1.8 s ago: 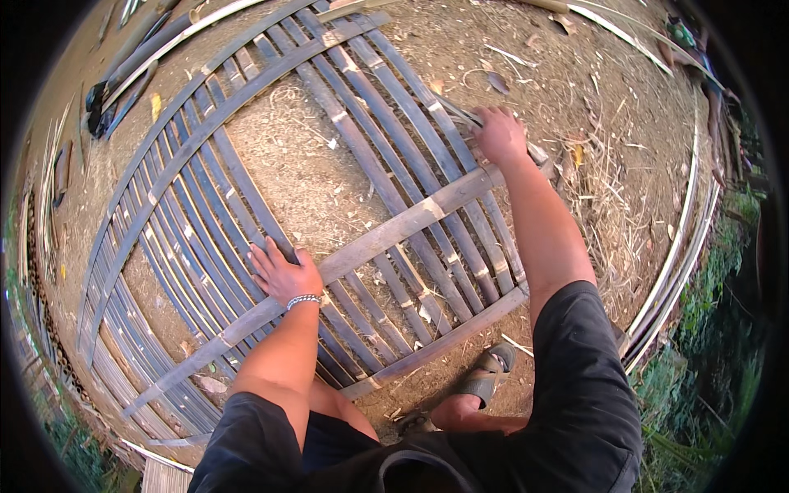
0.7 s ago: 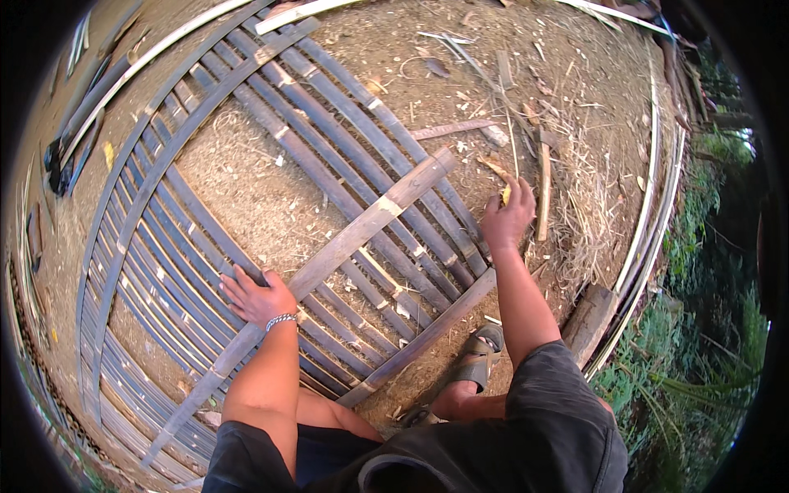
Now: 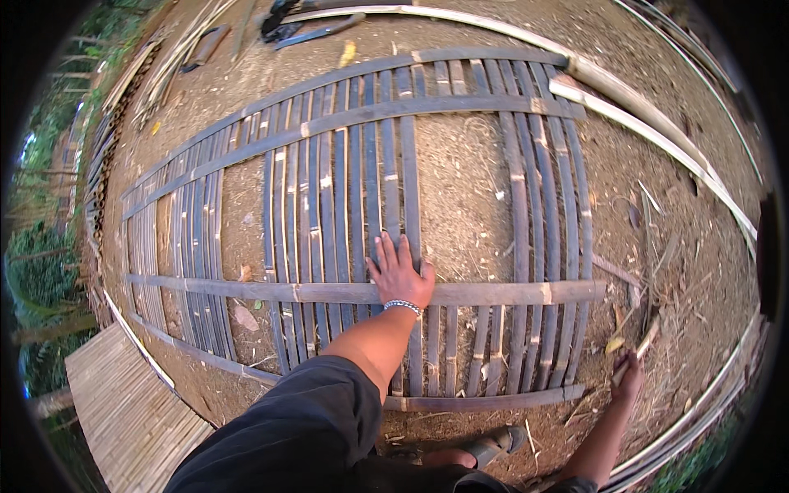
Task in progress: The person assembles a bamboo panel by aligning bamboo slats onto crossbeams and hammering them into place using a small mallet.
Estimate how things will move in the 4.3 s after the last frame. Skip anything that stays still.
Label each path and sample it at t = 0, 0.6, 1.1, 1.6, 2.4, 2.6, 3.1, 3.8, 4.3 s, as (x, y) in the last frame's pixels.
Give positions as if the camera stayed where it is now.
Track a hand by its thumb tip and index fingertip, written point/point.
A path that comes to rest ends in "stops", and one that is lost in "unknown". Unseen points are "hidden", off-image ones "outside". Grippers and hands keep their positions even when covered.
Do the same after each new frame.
small wooden-handled hammer: (646, 338) (555, 345) (572, 357) (569, 351) hidden hidden hidden hidden hidden
right hand: (634, 349)/(631, 349) (561, 377)/(576, 356) (565, 383)/(588, 367) (499, 304)/(522, 278) (520, 252)/(535, 229) (519, 251)/(534, 229) (520, 244)/(536, 223) stops

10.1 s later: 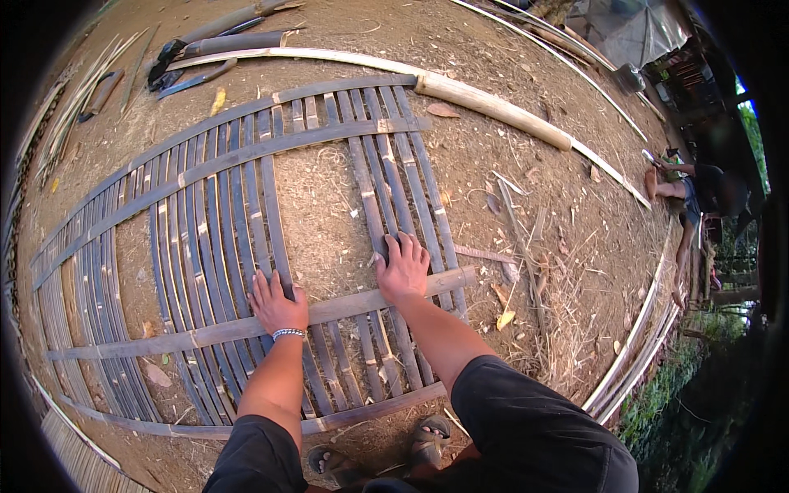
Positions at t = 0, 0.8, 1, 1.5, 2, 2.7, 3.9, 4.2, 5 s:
left hand: (291, 288)/(272, 272) (299, 288)/(277, 274) (305, 287)/(281, 272) (285, 371)/(271, 343) outside outside outside outside outside
right hand: (379, 256)/(390, 235) (382, 257)/(393, 235) (386, 253)/(397, 234) (387, 243)/(399, 217) (438, 406)/(433, 376) (542, 479)/(527, 464) unknown

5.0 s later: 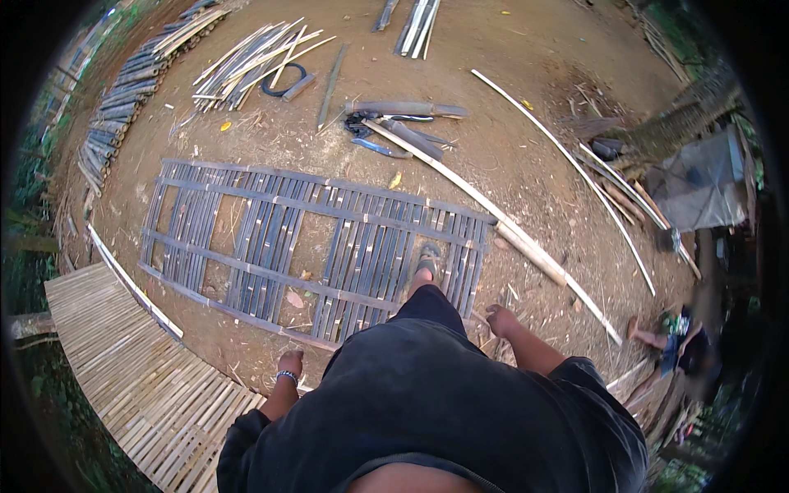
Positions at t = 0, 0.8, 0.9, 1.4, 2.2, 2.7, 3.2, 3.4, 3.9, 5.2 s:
black plastic bag: (359, 123) (359, 123) (359, 123) (359, 123) (359, 123) (363, 120) (357, 103) (362, 86) (357, 68) (499, 60)
left hand: (299, 358)/(302, 357) (348, 284)/(349, 281) (356, 269)/(358, 267) (377, 201)/(375, 209) (393, 147)/(393, 153) (376, 125)/(372, 141) (362, 103)/(363, 103) (357, 94)/(358, 94) (368, 63)/(365, 64) (488, 82)/(470, 96)
right hand: (485, 317)/(486, 311) (549, 237)/(546, 231) (555, 221)/(552, 221) (444, 89)/(443, 91) (495, 119)/(494, 121) (506, 126)/(506, 125) (504, 126)/(504, 127) (503, 124)/(504, 125) (500, 125)/(500, 124) (503, 35)/(500, 39)

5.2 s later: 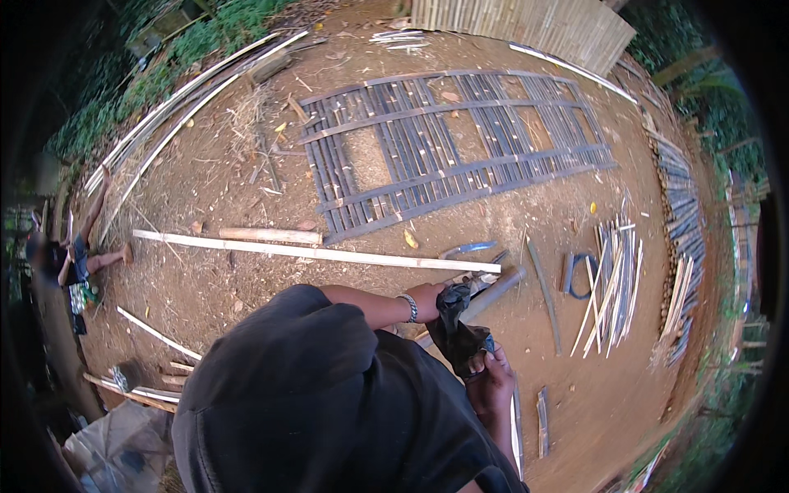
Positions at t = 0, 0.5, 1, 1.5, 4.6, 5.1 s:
black plastic bag: (459, 330) (361, 310) (353, 325) (434, 364) (456, 350) hidden
left hand: (441, 319)/(448, 289) (350, 263)/(347, 259) (361, 315)/(374, 283) (414, 460)/(475, 397) unknown
right hand: (488, 354)/(485, 345) (400, 310)/(401, 302) (387, 314)/(382, 307) (437, 345)/(431, 344) (469, 355)/(474, 350) (476, 330)/(482, 327)

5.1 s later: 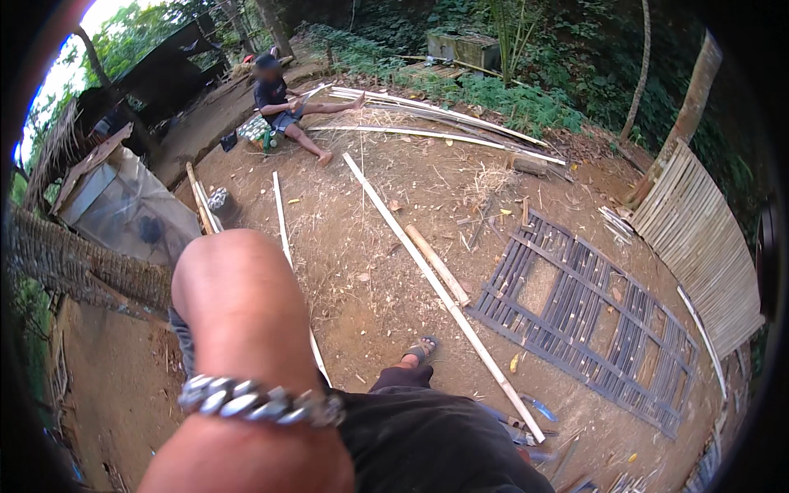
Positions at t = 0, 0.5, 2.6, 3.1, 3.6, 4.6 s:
black plastic bag: hidden hidden (494, 407) (488, 409) (516, 370) (518, 331)
right hand: (497, 456)/(501, 458) (505, 439)/(510, 443) (493, 422)/(498, 427) (494, 425)/(499, 431) (524, 388)/(526, 389) (532, 332)/(536, 341)

